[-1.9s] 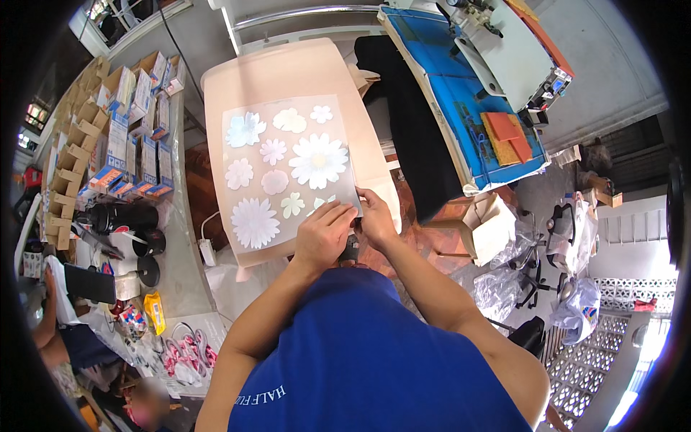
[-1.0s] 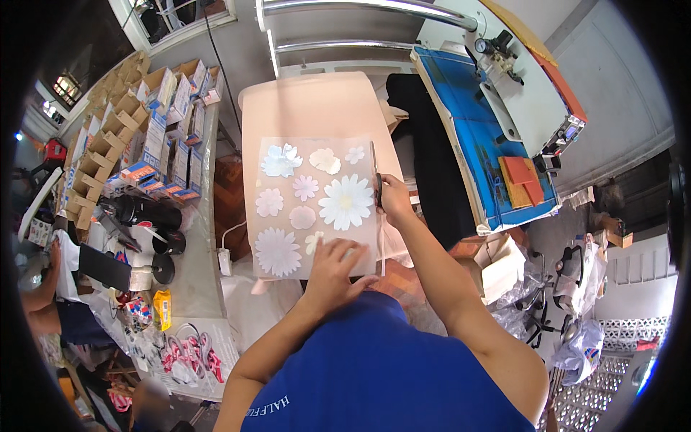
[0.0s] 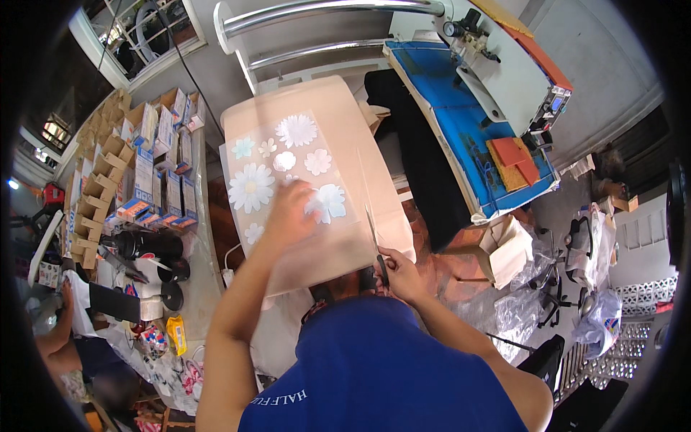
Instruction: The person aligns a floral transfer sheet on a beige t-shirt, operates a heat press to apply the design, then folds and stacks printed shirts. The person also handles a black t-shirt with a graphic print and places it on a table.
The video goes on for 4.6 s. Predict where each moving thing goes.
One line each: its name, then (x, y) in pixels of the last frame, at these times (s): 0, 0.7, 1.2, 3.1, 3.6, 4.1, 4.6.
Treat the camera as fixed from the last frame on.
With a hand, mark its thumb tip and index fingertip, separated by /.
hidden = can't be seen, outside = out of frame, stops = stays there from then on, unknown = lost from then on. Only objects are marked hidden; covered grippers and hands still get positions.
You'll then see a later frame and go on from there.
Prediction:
floral transfer sheet: (283, 178) (285, 192) (285, 193) (294, 225) (295, 230) (297, 237) (274, 213)
black-handled scissors: (379, 253) (362, 272) (362, 266) (361, 244) (358, 216) (354, 193) (383, 226)
left hand: (318, 216)/(314, 192) (335, 245)/(339, 238) (342, 242)/(346, 233) (348, 271)/(353, 264) (351, 279)/(355, 272) (353, 294)/(351, 279) (357, 217)/(351, 192)
right hand: (375, 265)/(376, 248) (357, 279)/(358, 266) (359, 273)/(359, 261) (363, 247)/(357, 238) (354, 213)/(352, 211) (350, 193)/(348, 192) (395, 221)/(382, 228)

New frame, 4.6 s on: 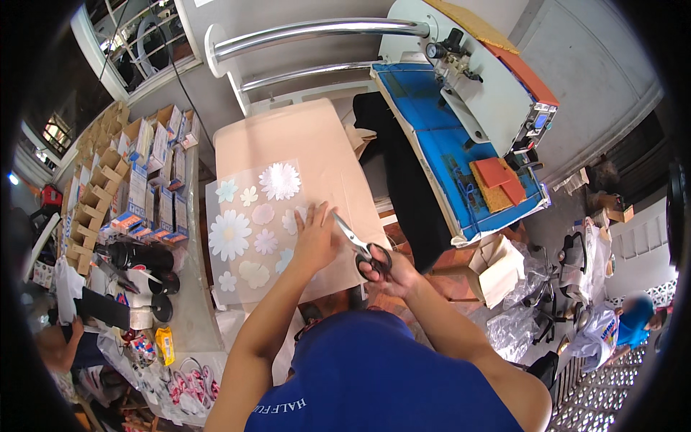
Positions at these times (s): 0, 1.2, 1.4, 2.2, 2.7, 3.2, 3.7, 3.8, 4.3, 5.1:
floral transfer sheet: (259, 230) (259, 230) (259, 230) (239, 188) (282, 183) (283, 174) stops
left hand: (340, 240)/(335, 214) (245, 355)/(256, 354) (225, 313)/(234, 308) (286, 221)/(290, 210) (260, 246)/(248, 228) (258, 232)/(251, 218) stops
right hand: (375, 244)/(362, 251) (520, 60)/(522, 59) (452, 74)/(449, 63) (303, 179)/(297, 186) (346, 193)/(347, 184) (345, 209)/(346, 196) stops

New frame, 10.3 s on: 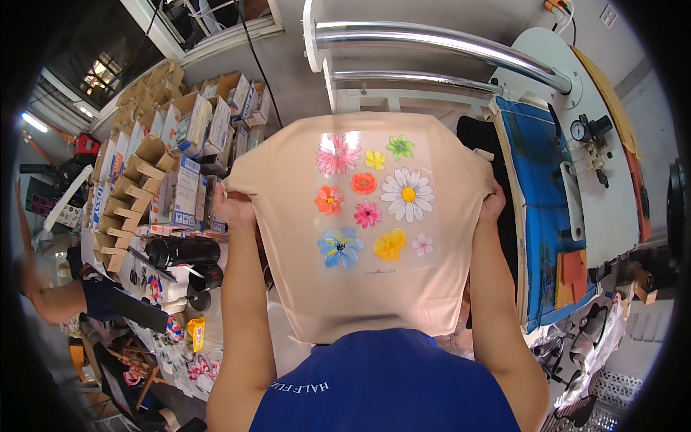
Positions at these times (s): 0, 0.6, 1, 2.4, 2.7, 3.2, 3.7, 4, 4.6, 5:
beige t-shirt: (365, 221) (368, 227) (372, 226) (375, 233) (375, 233) (373, 230) (373, 224) (370, 226) (366, 227) (372, 224)
left hand: (218, 183)/(236, 170) (254, 209)/(255, 206) (249, 213)/(247, 199) (323, 253)/(319, 240) (323, 252)/(319, 241) (291, 220)/(310, 221) (257, 200)/(268, 196) (249, 211)/(244, 214) (250, 212)/(246, 206) (243, 208)/(243, 201)
right hand: (493, 181)/(480, 167) (484, 201)/(478, 198) (481, 199)/(486, 193) (430, 251)/(433, 240) (430, 251)/(433, 240) (458, 221)/(443, 238) (469, 200)/(464, 195) (478, 201)/(485, 194) (491, 201)/(499, 195) (483, 200)/(489, 195)

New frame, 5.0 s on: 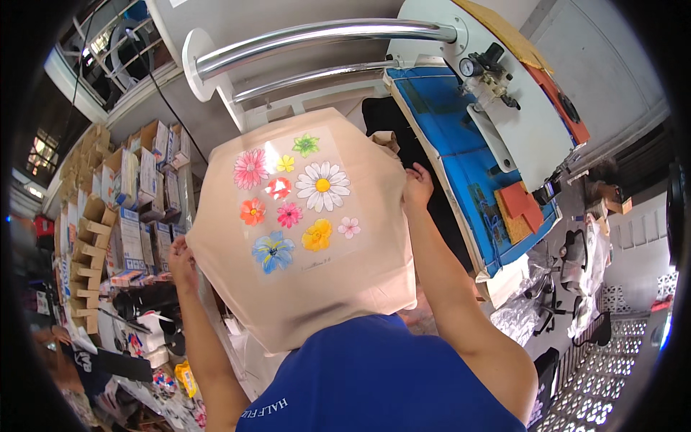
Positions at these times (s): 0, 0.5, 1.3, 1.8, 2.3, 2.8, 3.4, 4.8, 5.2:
left hand: (187, 243)/(186, 237) (197, 237)/(218, 227) (168, 238)/(175, 222) (169, 229)/(176, 215) (163, 232)/(173, 217) (160, 230)/(166, 220) (269, 292)/(264, 281) (269, 289)/(268, 279) (269, 285)/(267, 275)
right hand: (407, 170)/(413, 164) (408, 151)/(388, 145) (418, 154)/(410, 148) (424, 152)/(414, 142) (424, 150)/(413, 141) (422, 149)/(414, 138) (371, 263)/(372, 240) (365, 259)/(364, 242) (364, 255)/(364, 238)

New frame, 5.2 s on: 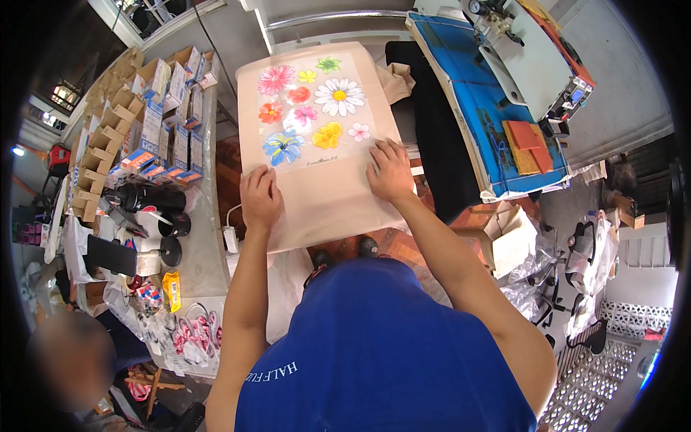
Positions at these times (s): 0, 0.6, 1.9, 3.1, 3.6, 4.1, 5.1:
sliding heat press head with blue platen: (510, 86) (510, 86) (510, 86) (498, 86) (398, 85) (312, 105) (312, 98)
left hand: (273, 183)/(273, 172) (274, 183)/(274, 172) (277, 181)/(277, 173) (276, 182)/(277, 171) (257, 179)/(253, 168) outside (237, 337)/(229, 299)
right hand: (371, 165)/(372, 149) (371, 165)/(374, 148) outside (510, 126)/(533, 122) (419, 133)/(472, 94) (300, 155)/(329, 89) (321, 179)/(320, 150)

